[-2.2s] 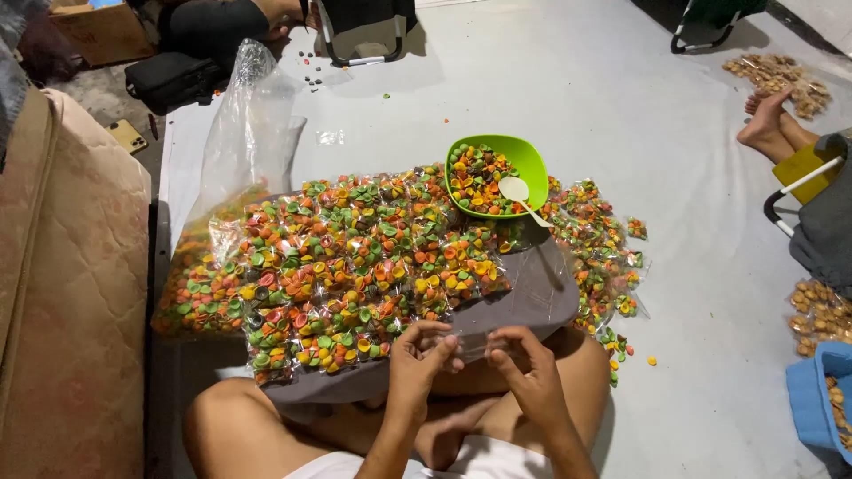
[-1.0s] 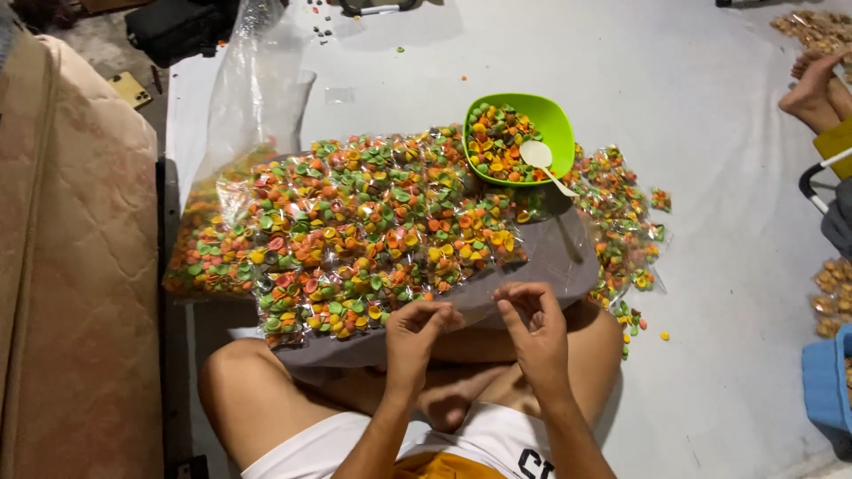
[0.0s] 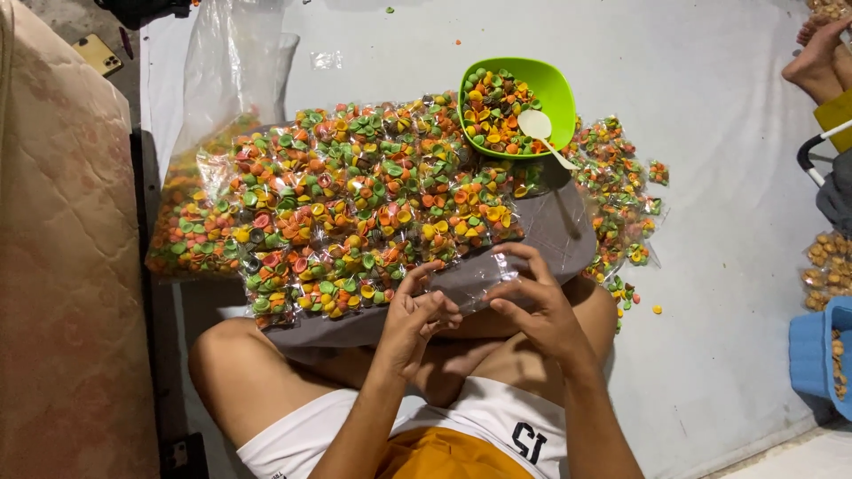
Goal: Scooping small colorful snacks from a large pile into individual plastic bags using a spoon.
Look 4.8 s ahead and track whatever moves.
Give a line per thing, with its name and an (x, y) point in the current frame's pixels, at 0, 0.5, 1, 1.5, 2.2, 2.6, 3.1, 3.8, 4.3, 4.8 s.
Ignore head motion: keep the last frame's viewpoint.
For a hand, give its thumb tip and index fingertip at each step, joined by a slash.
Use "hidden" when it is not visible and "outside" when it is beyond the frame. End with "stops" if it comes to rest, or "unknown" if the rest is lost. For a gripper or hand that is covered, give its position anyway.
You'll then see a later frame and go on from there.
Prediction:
small clear plastic bag: (474, 281) (475, 280) (465, 281) (481, 280) (458, 264) (421, 268) (422, 270) (423, 267) (424, 271) (422, 263)
white plastic spoon: (546, 140) (546, 140) (546, 140) (546, 140) (546, 140) (543, 142) (572, 112) (565, 127) (559, 128) (575, 130)
left hand: (439, 294)/(436, 267) (449, 300)/(457, 290) (439, 289)/(438, 282) (445, 295)/(442, 278) (432, 288)/(438, 280) (405, 282)/(413, 276) (402, 285)/(415, 283) (405, 286)/(412, 274) (405, 285)/(413, 273) (403, 282)/(411, 267)
right hand: (490, 306)/(485, 302) (500, 275)/(497, 290) (481, 276)/(490, 279) (509, 242)/(507, 261) (552, 232)/(552, 230) (544, 168)/(546, 152) (588, 117)/(579, 112) (592, 128)/(582, 126) (587, 129)/(577, 126) (614, 131)/(603, 126)

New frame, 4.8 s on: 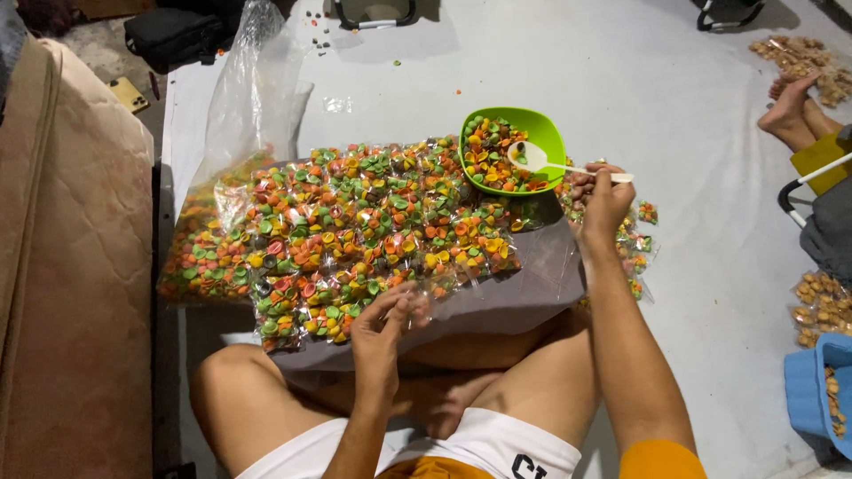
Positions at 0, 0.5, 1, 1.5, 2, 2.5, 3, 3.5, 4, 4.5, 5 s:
small clear plastic bag: (423, 285) (418, 275) (438, 286) (443, 289) (428, 297) (423, 298) (427, 300) (428, 299) (423, 297) (411, 292) (402, 300)
white plastic spoon: (563, 168) (553, 215) (525, 262) (519, 278) (590, 158) (550, 165) (544, 162) (548, 161) (552, 166) (543, 194) (519, 247)
left hand: (405, 302)/(412, 289) (397, 290)/(402, 282) (421, 297)/(425, 282) (440, 304)/(438, 282) (425, 315)/(422, 293) (418, 316)/(417, 294) (416, 317)/(415, 300) (421, 319)/(418, 297) (417, 316)/(412, 292) (400, 309)/(397, 287) (387, 319)/(387, 297)
right hand: (598, 169)/(589, 164) (611, 205)/(596, 209) (565, 260)/(549, 263) (553, 283)/(536, 286) (619, 153)/(613, 153) (584, 156)/(578, 159) (576, 159)/(571, 157) (577, 157)/(574, 156) (587, 162)/(579, 163) (598, 178)/(592, 181) (572, 228)/(560, 233)

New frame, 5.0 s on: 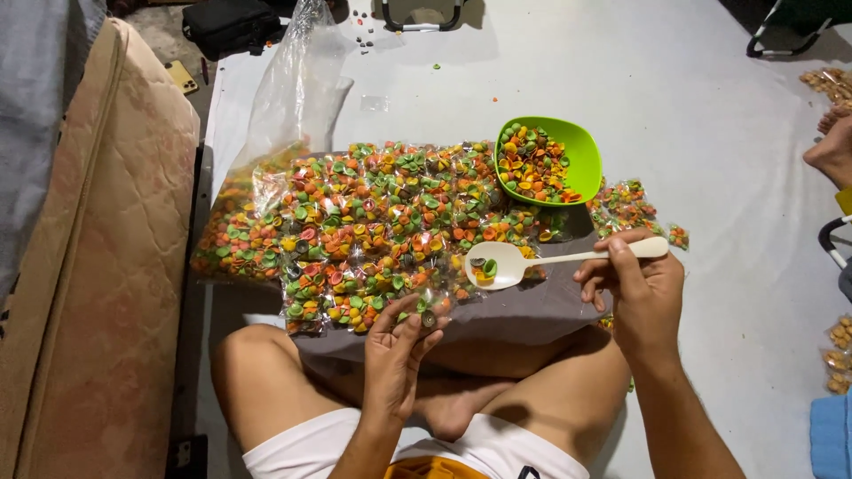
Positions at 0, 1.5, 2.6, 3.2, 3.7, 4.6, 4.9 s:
small clear plastic bag: (431, 301) (457, 318) (447, 320) (448, 322) (439, 311) (443, 315) (442, 318)
white plastic spoon: (559, 258) (533, 313) (596, 186) (601, 189) (609, 206) (571, 268) (556, 279)
left hand: (416, 318)/(416, 296) (463, 331)/(460, 309) (450, 329)/(453, 314) (448, 325)/(454, 317) (434, 317)/(444, 304) (430, 323)/(437, 307) (428, 325)/(434, 308)
right hand: (614, 243)/(601, 248) (564, 319)/(558, 315) (628, 177)/(619, 180) (643, 185)/(633, 186) (661, 197)/(653, 199) (624, 250)/(611, 255) (606, 259)/(596, 264)

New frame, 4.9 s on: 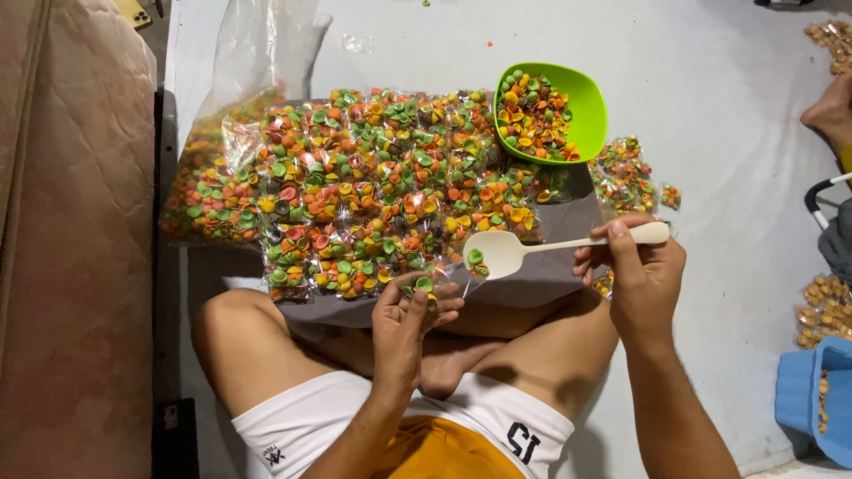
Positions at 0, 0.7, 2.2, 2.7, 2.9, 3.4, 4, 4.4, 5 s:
white plastic spoon: (559, 246) (552, 260) (525, 279) (657, 164) (643, 130) (619, 135) (628, 135) (628, 137) (634, 153)
left hand: (420, 294)/(426, 275) (428, 290)/(439, 278) (446, 286)/(452, 273) (433, 287)/(440, 277) (441, 293)/(445, 284) (435, 293)/(447, 285) (439, 295)/(444, 280) (438, 294)/(445, 281) (432, 284)/(439, 267)
right hand: (615, 225)/(603, 231) (597, 251)/(582, 261) (563, 283)/(555, 282) (716, 159)/(704, 162) (673, 117)/(663, 123) (653, 124)/(644, 126) (668, 126)/(658, 129) (671, 132)/(662, 131) (696, 140)/(686, 142)

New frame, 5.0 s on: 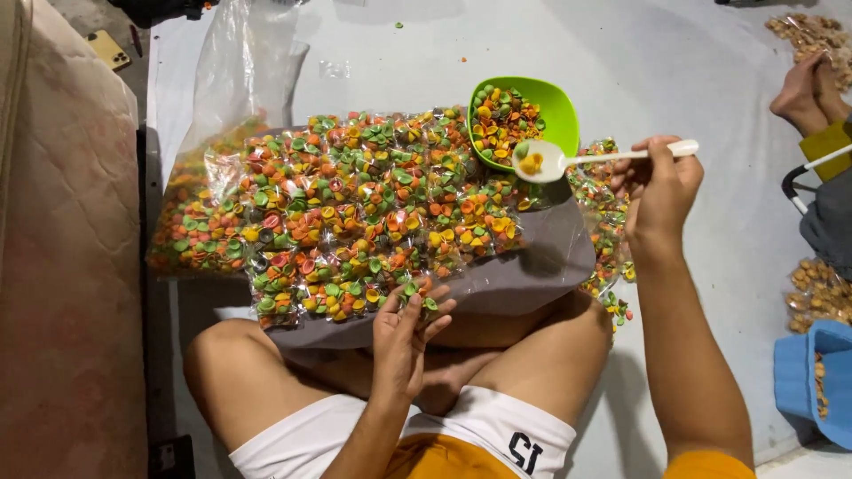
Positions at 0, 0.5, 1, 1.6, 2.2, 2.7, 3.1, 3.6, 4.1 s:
small clear plastic bag: (425, 293) (421, 305) (429, 296) (437, 294) (436, 301) (433, 302) (429, 303) (417, 303) (417, 310)
white plastic spoon: (599, 158) (550, 244) (536, 260) (544, 271) (533, 284) (533, 287) (517, 292) (594, 175) (553, 160)
left hand: (415, 297)/(423, 280) (412, 308)/(420, 290) (410, 304)/(416, 290) (420, 303)/(428, 284) (432, 308)/(438, 287) (436, 306)/(437, 292) (443, 311)/(433, 292) (422, 303)/(419, 286) (425, 310)/(420, 293)
right hand: (655, 142)/(646, 144) (604, 216)/(592, 225) (579, 246)/(570, 250) (587, 262)/(580, 265) (572, 281)/(565, 282) (575, 273)/(560, 288) (554, 273)/(542, 290) (627, 179)/(633, 179) (570, 205)/(605, 170)

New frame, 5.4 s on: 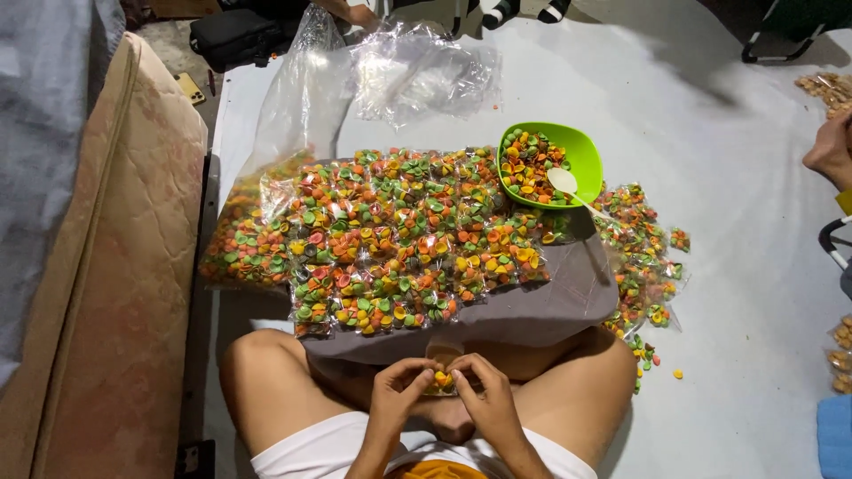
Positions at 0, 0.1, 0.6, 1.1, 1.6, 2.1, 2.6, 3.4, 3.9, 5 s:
small clear plastic bag: (442, 374) (439, 373) (437, 374) (440, 380) (437, 388) (439, 391) (436, 394) (398, 363) (346, 322) (307, 307)
left hand: (430, 376)/(435, 365) (429, 374)/(434, 367) (425, 368)/(430, 365) (431, 375)/(437, 367) (428, 377)/(435, 370) (429, 383)/(436, 378) (434, 416)/(437, 383) (397, 366)/(396, 352) (338, 323)/(335, 315) (309, 320)/(284, 300)
right hand: (455, 378)/(452, 375) (453, 380)/(449, 376) (447, 378)/(445, 376) (448, 375)/(447, 374) (446, 381)/(440, 373) (449, 380)/(443, 372) (453, 378)/(445, 373) (412, 370)/(408, 356) (359, 322)/(351, 285) (351, 254)/(354, 253)

